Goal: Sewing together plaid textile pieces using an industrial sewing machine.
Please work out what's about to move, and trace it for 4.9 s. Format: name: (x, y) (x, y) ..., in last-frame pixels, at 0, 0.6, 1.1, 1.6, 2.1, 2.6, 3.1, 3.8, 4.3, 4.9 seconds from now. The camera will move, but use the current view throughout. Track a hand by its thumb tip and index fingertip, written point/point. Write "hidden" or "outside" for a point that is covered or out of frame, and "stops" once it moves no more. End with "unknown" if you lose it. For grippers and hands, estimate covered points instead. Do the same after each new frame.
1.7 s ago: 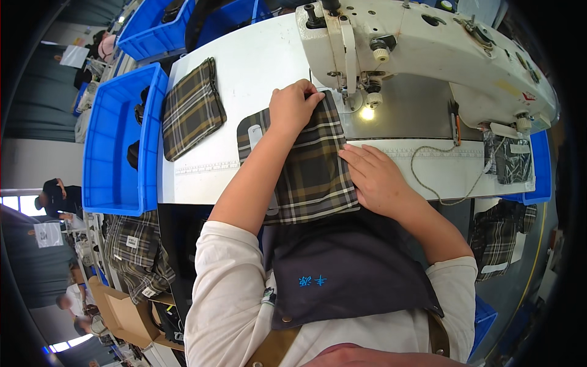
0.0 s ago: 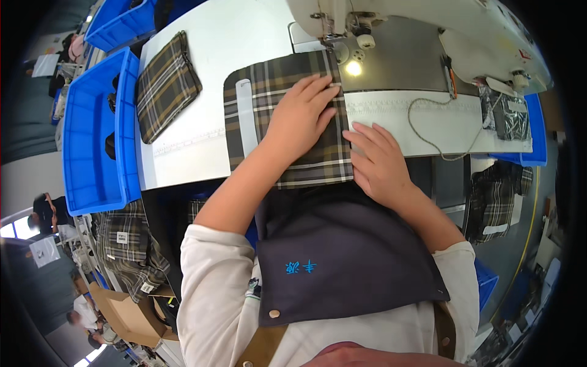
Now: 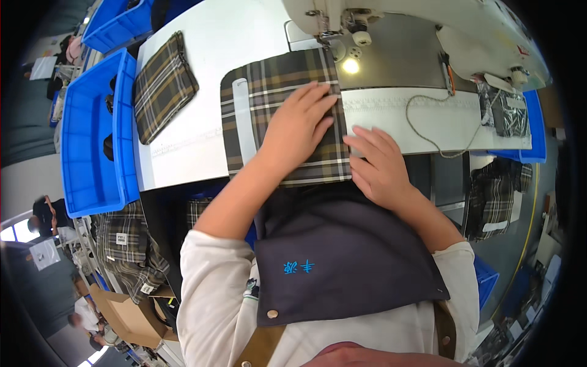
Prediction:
plaid fabric panel with white strip: (284, 119) (288, 126) (286, 121) (280, 103) (276, 82) (274, 60) (272, 38) (259, 31) (258, 31) (238, 48)
left hand: (329, 116)/(333, 94) (324, 175)/(334, 170) (334, 172)/(338, 158) (332, 149)/(340, 118) (325, 118)/(334, 93) (320, 90)/(329, 68) (315, 64)/(314, 49) (308, 45)/(308, 33) (296, 37)/(289, 19) (233, 54)/(228, 49)
right hand: (356, 168)/(353, 155) (361, 165)/(355, 172) (353, 183)/(350, 175) (351, 164)/(347, 157) (349, 135)/(346, 129) (347, 109)/(343, 103) (340, 97)/(337, 77) (341, 95)/(338, 70) (344, 91)/(344, 69) (352, 82)/(349, 63)

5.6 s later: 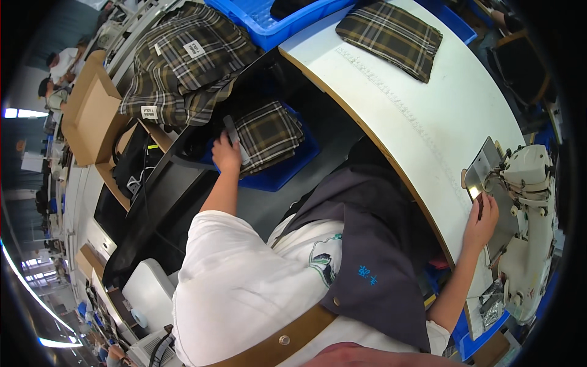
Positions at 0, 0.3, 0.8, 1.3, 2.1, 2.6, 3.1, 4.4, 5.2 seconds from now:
plain plaid fabric panel: (390, 39) (390, 39) (391, 34) (434, 97) (440, 165) (441, 164) (462, 190) hidden hidden
plaid fabric panel with white strip: hidden hidden hidden hidden hidden (343, 57) (422, 157) (423, 165) (432, 174)
left hand: (236, 140)/(224, 129) (299, 84)/(291, 68) (407, 53)/(400, 50) (442, 139)/(441, 132) (206, 85)/(204, 68) (337, 71)/(337, 62) (453, 104)/(445, 97) (471, 157)/(468, 151) (467, 178)/(475, 179)
right hand: (478, 202)/(485, 193) (478, 204)/(486, 196) (473, 204)/(482, 196) (470, 203)/(480, 197) (449, 202)/(459, 189) (450, 202)/(461, 190) (434, 209)/(446, 196) unknown

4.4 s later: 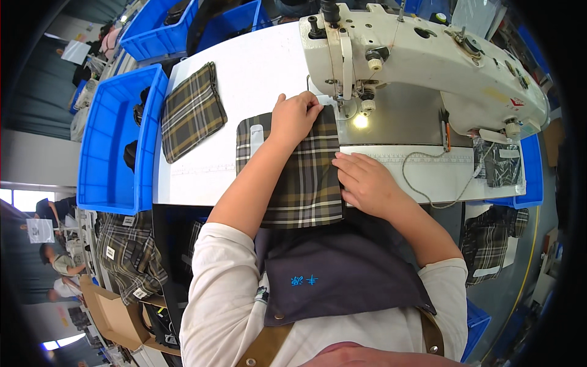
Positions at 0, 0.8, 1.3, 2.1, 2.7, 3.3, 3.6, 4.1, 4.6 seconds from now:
plaid fabric panel with white strip: (292, 167) (295, 172) (296, 166) (300, 161) (300, 165) (296, 160) (298, 149) (297, 129) (297, 110)
left hand: (319, 107)/(312, 107) (331, 128)/(338, 118) (334, 123)/(340, 112) (334, 222)/(341, 198) (331, 215)/(332, 214) (330, 203)/(340, 184) (333, 192)/(343, 169) (333, 168)/(343, 145) (333, 144)/(340, 121)

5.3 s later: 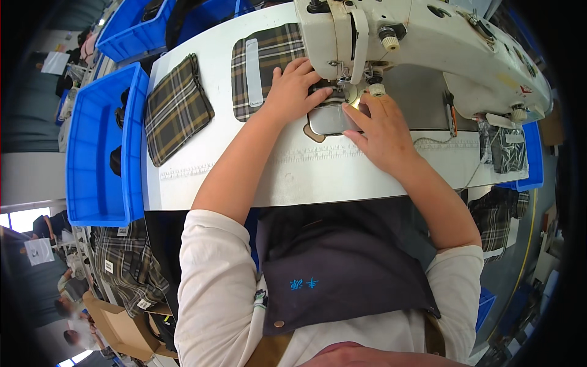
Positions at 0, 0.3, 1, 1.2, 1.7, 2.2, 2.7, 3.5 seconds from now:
plaid fabric panel with white strip: (287, 71) (281, 63) (283, 62) (288, 58) (287, 68) (210, 217) (228, 231) (228, 231)
left hand: (326, 95)/(323, 79) (322, 83)/(320, 69) (324, 81)/(321, 66) (267, 60)/(257, 51) (237, 91)/(229, 79) (189, 252)/(182, 248) (178, 226)/(163, 224) (200, 106)/(195, 111)
right hand: (349, 135)/(349, 108) (351, 133)/(349, 107) (350, 132)/(350, 108) (352, 130)/(353, 106) (355, 123)/(354, 102) (366, 112)/(361, 93) (367, 113)/(364, 95) (359, 124)/(357, 103)

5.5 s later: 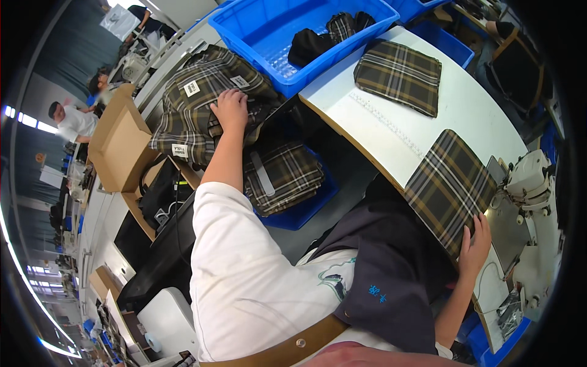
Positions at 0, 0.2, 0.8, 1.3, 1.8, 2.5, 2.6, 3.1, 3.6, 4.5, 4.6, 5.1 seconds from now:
plain plaid fabric panel: (450, 190) (451, 193) (446, 240) (445, 242) (452, 236) hidden hidden hidden hidden hidden hidden hidden
plaid fabric panel with white strip: (234, 115) (239, 105) (458, 187) (441, 192) (435, 199) (437, 202) (437, 202) (443, 201) (445, 197) (452, 200) (449, 200) (452, 205)
left hand: (244, 100)/(242, 98) (251, 80)/(249, 79) (475, 110)/(478, 116) (475, 188)/(479, 166) (475, 189)/(472, 183) (476, 190)/(472, 185) (474, 189)/(473, 185) (476, 202)/(483, 202) (479, 200)/(487, 197) (445, 247)/(461, 236) (430, 263)/(450, 248) (431, 251)/(440, 255)
right hand: (469, 229)/(477, 217) (469, 231)/(477, 220) (459, 230)/(469, 215) (451, 233)/(459, 227) (448, 243)/(459, 236) (448, 247)/(458, 239) (448, 246)/(458, 239) (447, 247)/(460, 236) (450, 244)/(463, 233) (442, 267)/(451, 262) (437, 269)/(441, 265) (445, 266)/(439, 265)

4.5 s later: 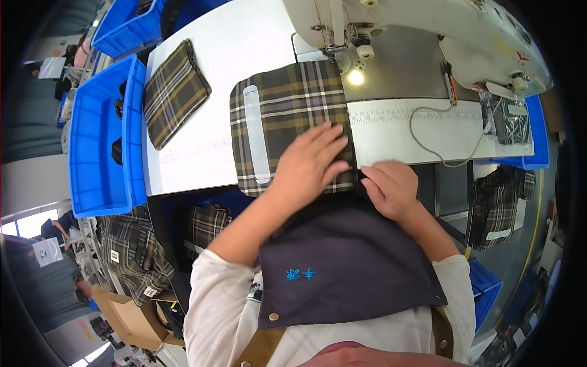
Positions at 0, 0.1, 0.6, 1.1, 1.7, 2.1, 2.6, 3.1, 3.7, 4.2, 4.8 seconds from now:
plaid fabric panel with white strip: (292, 128) (292, 129) (295, 133) (296, 131) (288, 112) (285, 93) (282, 72) (281, 53) (275, 43) (276, 43) (277, 38)
left hand: (341, 164)/(343, 137) (342, 193)/(343, 162) (330, 185)/(337, 183) (333, 185)/(338, 179) (333, 153)/(341, 126) (331, 133)/(339, 107) (328, 106)/(334, 81) (323, 78)/(318, 56) (319, 58)/(315, 43) (319, 57)/(315, 41) (246, 48)/(233, 42)
right hand: (359, 182)/(362, 169) (359, 186)/(362, 176) (361, 177)/(357, 181) (360, 188)/(356, 182) (356, 168)/(352, 162) (355, 144)/(353, 140) (352, 120)/(350, 116) (347, 101)/(345, 90) (348, 100)/(342, 75) (350, 100)/(345, 78) (348, 96)/(347, 77)

